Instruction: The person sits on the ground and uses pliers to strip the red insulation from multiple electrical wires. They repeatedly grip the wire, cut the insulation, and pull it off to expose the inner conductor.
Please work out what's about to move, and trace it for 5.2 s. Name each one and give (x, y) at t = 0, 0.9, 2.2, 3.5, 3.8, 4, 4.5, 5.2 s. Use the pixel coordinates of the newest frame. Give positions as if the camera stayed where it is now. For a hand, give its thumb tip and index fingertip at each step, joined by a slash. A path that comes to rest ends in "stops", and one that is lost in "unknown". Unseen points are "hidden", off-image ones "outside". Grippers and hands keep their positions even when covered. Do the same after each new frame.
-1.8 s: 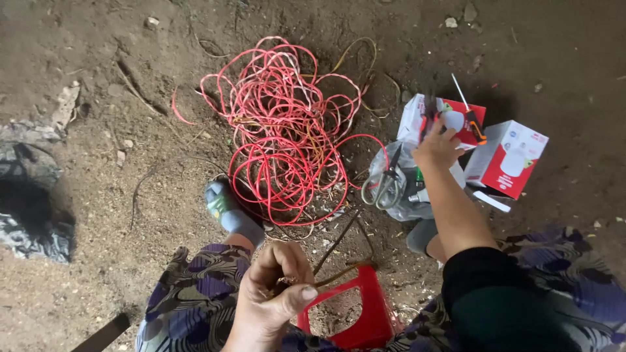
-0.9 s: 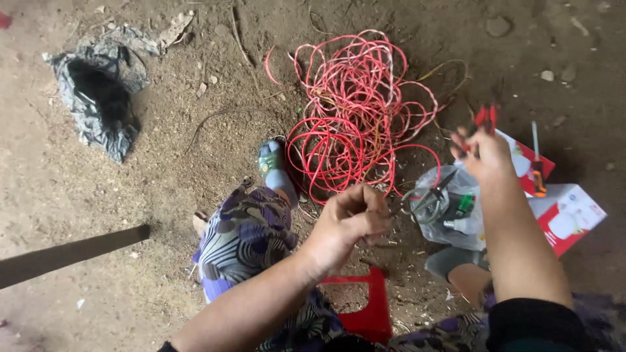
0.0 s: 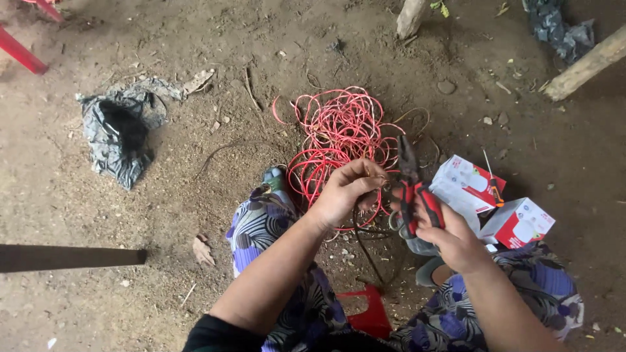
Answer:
red and black pliers: (413, 188) (414, 200) (404, 204) (401, 208) (401, 205) (404, 203) (402, 204) (399, 200)
short brown wire: (357, 217) (359, 209) (365, 205) (366, 208) (365, 206) (374, 198) stops
left hand: (380, 179)/(383, 176) (383, 184)/(371, 174) (383, 193)/(366, 163) (390, 197)/(377, 179) (390, 193)/(377, 178) (389, 181)/(385, 174) (387, 188)/(384, 185) (384, 183)/(379, 186)
right hand: (413, 232)/(410, 188) (419, 222)/(416, 195) (409, 226)/(403, 200) (414, 232)/(397, 192) (408, 229)/(398, 195) (410, 226)/(402, 191) (391, 222)/(393, 209) (391, 223)/(389, 193)

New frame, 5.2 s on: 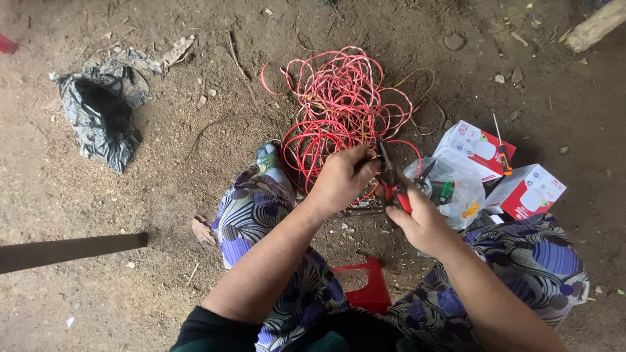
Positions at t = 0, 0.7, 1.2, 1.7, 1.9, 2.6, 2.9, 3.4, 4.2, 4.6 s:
short brown wire: (366, 188) (367, 195) (362, 198) (360, 200) (362, 203) (371, 200) (356, 198) (359, 196) (361, 196) (365, 195)
left hand: (375, 167)/(371, 170) (380, 173)/(376, 175) (382, 172)/(377, 176) (376, 176)/(375, 169) (384, 182)/(383, 162) (390, 175)/(393, 172) (379, 164)/(374, 147) (380, 169)/(366, 156) (381, 170)/(368, 156) (380, 170)/(375, 171)
right hand: (384, 209)/(383, 176) (383, 203)/(381, 205) (379, 209)/(377, 192) (392, 215)/(377, 192) (388, 202)/(386, 176) (389, 219)/(380, 195) (376, 216)/(373, 201) (387, 213)/(389, 207) (382, 212)/(383, 204) (382, 209)/(382, 205)

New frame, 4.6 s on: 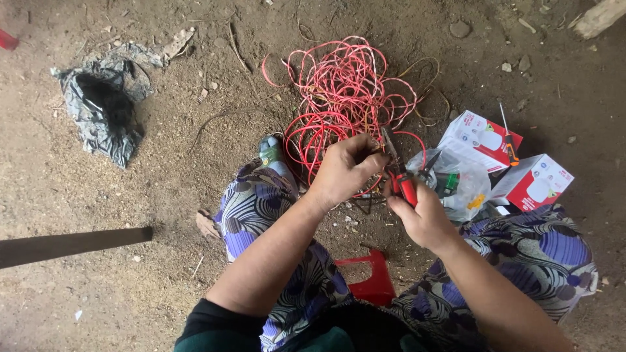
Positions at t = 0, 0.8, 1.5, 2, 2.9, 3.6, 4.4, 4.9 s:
red and black pliers: (399, 176) (393, 173) (397, 171) (414, 188) (405, 195) (395, 203) (400, 191) (401, 194)
short brown wire: (368, 186) (369, 184) (376, 170) (351, 176) (361, 167) (359, 170) (358, 166) (352, 162)
left hand: (383, 161)/(378, 161) (385, 165)/(381, 169) (380, 147)/(382, 157) (365, 152)/(359, 145) (365, 161)/(367, 148) (363, 165)/(367, 153) (364, 131)/(357, 132) (350, 119)/(345, 124)
right hand: (385, 200)/(386, 196) (381, 203)/(380, 183) (380, 197)/(375, 188) (411, 212)/(410, 172) (409, 218)/(399, 186) (392, 228)/(385, 221) (389, 214)/(381, 195) (396, 212)/(389, 173)

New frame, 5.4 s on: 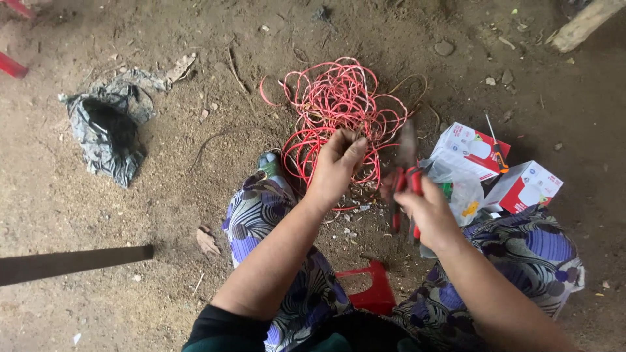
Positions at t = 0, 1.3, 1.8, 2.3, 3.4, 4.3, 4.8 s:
red and black pliers: (407, 176) (429, 171) (437, 163) (439, 166) (450, 164) (466, 166) (462, 167)
short brown wire: (356, 170) (379, 184) (378, 182) (387, 174) (391, 165) (406, 175) (403, 169)
left hand: (362, 141)/(362, 147) (393, 153)/(395, 155) (390, 152)/(391, 155) (396, 161)/(395, 162) (394, 139)/(396, 142) (402, 167)/(406, 175) (401, 170)/(411, 161)
right hand: (387, 196)/(387, 177) (403, 170)/(414, 146) (409, 166)/(421, 141) (409, 165)/(423, 145) (417, 161)/(435, 141) (434, 170)/(452, 148) (430, 169)/(442, 148)

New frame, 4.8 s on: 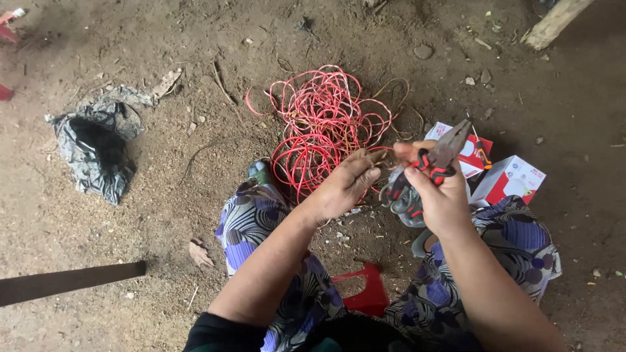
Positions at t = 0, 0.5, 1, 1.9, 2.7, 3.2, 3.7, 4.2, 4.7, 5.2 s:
red and black pliers: (434, 164) (416, 175) (428, 172) (390, 172) (391, 172) (400, 172) (383, 175) (420, 162) (389, 177) (386, 174)
short brown wire: (379, 170) (382, 174) (369, 172) (360, 168) (365, 172) (356, 173) (364, 174) (351, 173) (365, 174) (364, 175)
left hand: (377, 171)/(388, 162) (382, 176)/(386, 157) (379, 167)/(371, 167) (361, 156)/(353, 166) (371, 163)/(362, 164) (358, 160)/(354, 168) (366, 165)/(360, 172) (360, 166)/(358, 159) (363, 163)/(363, 166) (365, 167)/(358, 173)
right hand: (406, 168)/(414, 147) (398, 171)/(405, 155) (398, 166)/(413, 150) (390, 179)/(398, 142) (382, 176)/(391, 143) (374, 185)/(384, 171) (369, 184)/(377, 152) (392, 175)/(403, 166) (374, 185)/(382, 155) (376, 186)/(378, 160)

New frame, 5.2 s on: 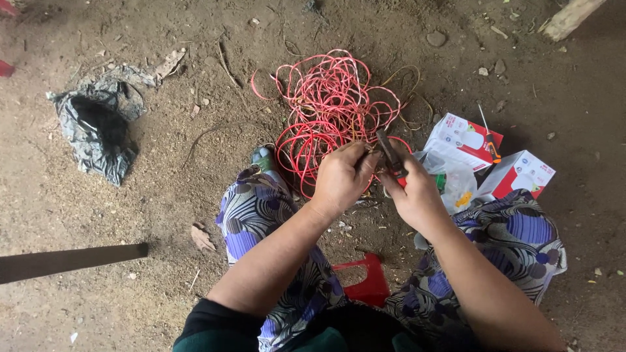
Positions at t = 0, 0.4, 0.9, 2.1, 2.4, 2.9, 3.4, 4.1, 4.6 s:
red and black pliers: (394, 164) (401, 164) (392, 173) (394, 182) (388, 190) (413, 169) (425, 159) (430, 165) (444, 157)
short brown wire: (372, 164) (373, 165) (370, 163) (363, 155) (365, 156) (368, 158) (388, 162) (386, 169) (378, 169)
left hand: (373, 157)/(366, 162) (374, 156)/(366, 163) (373, 152)/(362, 160) (364, 142)/(372, 129) (368, 155)/(375, 135) (369, 153)/(373, 142) (389, 162)/(398, 149) (389, 168)/(391, 162) (385, 165)/(384, 161)
right hand: (383, 177)/(387, 149) (388, 181)/(387, 169) (381, 184)/(381, 165) (383, 194)/(370, 180) (381, 205)/(385, 211) (397, 174)/(396, 153) (397, 161)/(409, 138) (406, 173)/(409, 142) (422, 153)/(432, 125)

